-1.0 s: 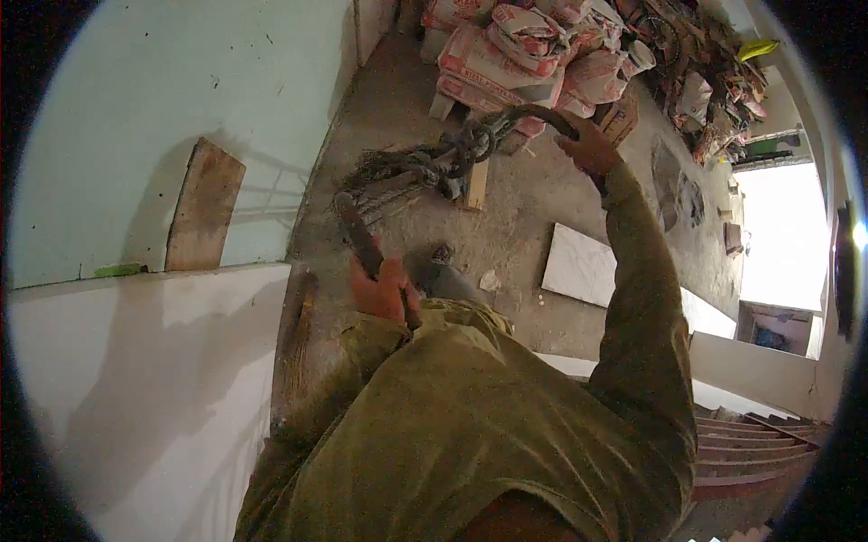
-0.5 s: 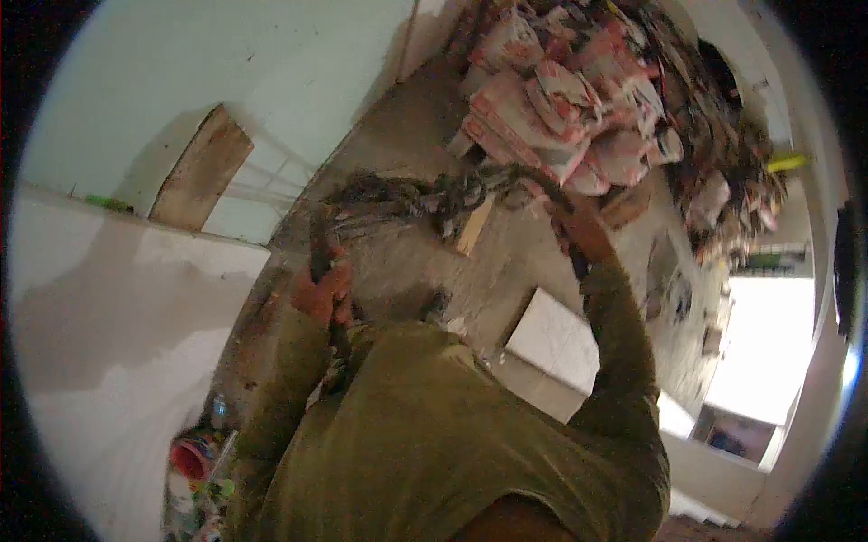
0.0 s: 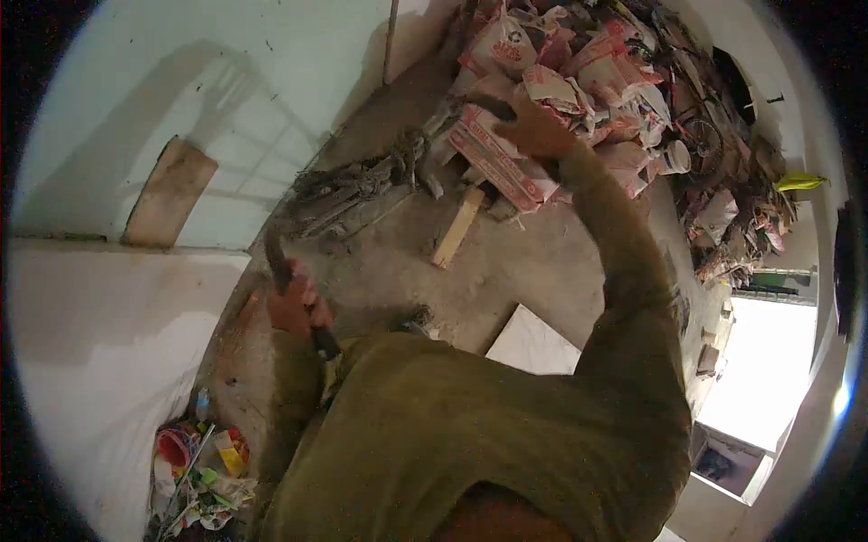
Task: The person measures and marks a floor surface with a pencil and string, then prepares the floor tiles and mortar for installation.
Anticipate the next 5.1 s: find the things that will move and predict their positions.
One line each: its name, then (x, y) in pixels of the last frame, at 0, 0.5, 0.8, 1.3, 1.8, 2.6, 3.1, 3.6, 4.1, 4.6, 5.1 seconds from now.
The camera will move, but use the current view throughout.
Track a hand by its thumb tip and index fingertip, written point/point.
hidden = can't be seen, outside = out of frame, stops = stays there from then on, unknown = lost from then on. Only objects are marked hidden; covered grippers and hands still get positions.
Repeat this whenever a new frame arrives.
metal hand truck wrapped with rope: (359, 190) (384, 115) (410, 121) (429, 105) (427, 123) (462, 88) (457, 72) (464, 68) (463, 75) (453, 64) (459, 64)
left hand: (297, 273)/(295, 268) (362, 179)/(387, 176) (434, 138)/(451, 150) (446, 140)/(451, 165) (407, 170)/(415, 181) (437, 124)/(441, 136) (430, 122)/(435, 134) (475, 44)/(481, 54) (460, 60)/(463, 70) (293, 197)/(295, 202) (245, 208)/(254, 214)
right hand: (496, 121)/(503, 97) (479, 19)/(483, 6) (528, 39)/(532, 32) (538, 42)/(535, 36) (544, 45)/(539, 35) (571, 38)/(569, 34) (546, 15)/(545, 12) (558, 12)/(554, 9) (556, 11)/(549, 4) (553, 29)/(548, 16) (561, 78)/(568, 74)

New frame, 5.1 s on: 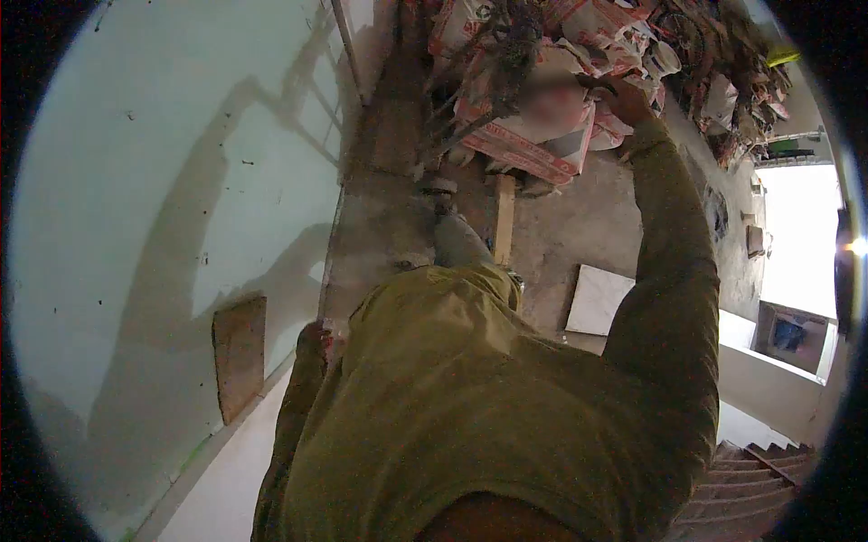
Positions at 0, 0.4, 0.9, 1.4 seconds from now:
metal hand truck wrapped with rope: (468, 88) (484, 92) (500, 94) (505, 116)
left hand: (317, 319)/(326, 317) (323, 294)/(333, 294) (343, 294)/(348, 298) (430, 291)/(429, 291)
right hand: (597, 89)/(599, 78) (607, 87)/(609, 77) (585, 117)/(595, 104) (561, 433)/(562, 434)

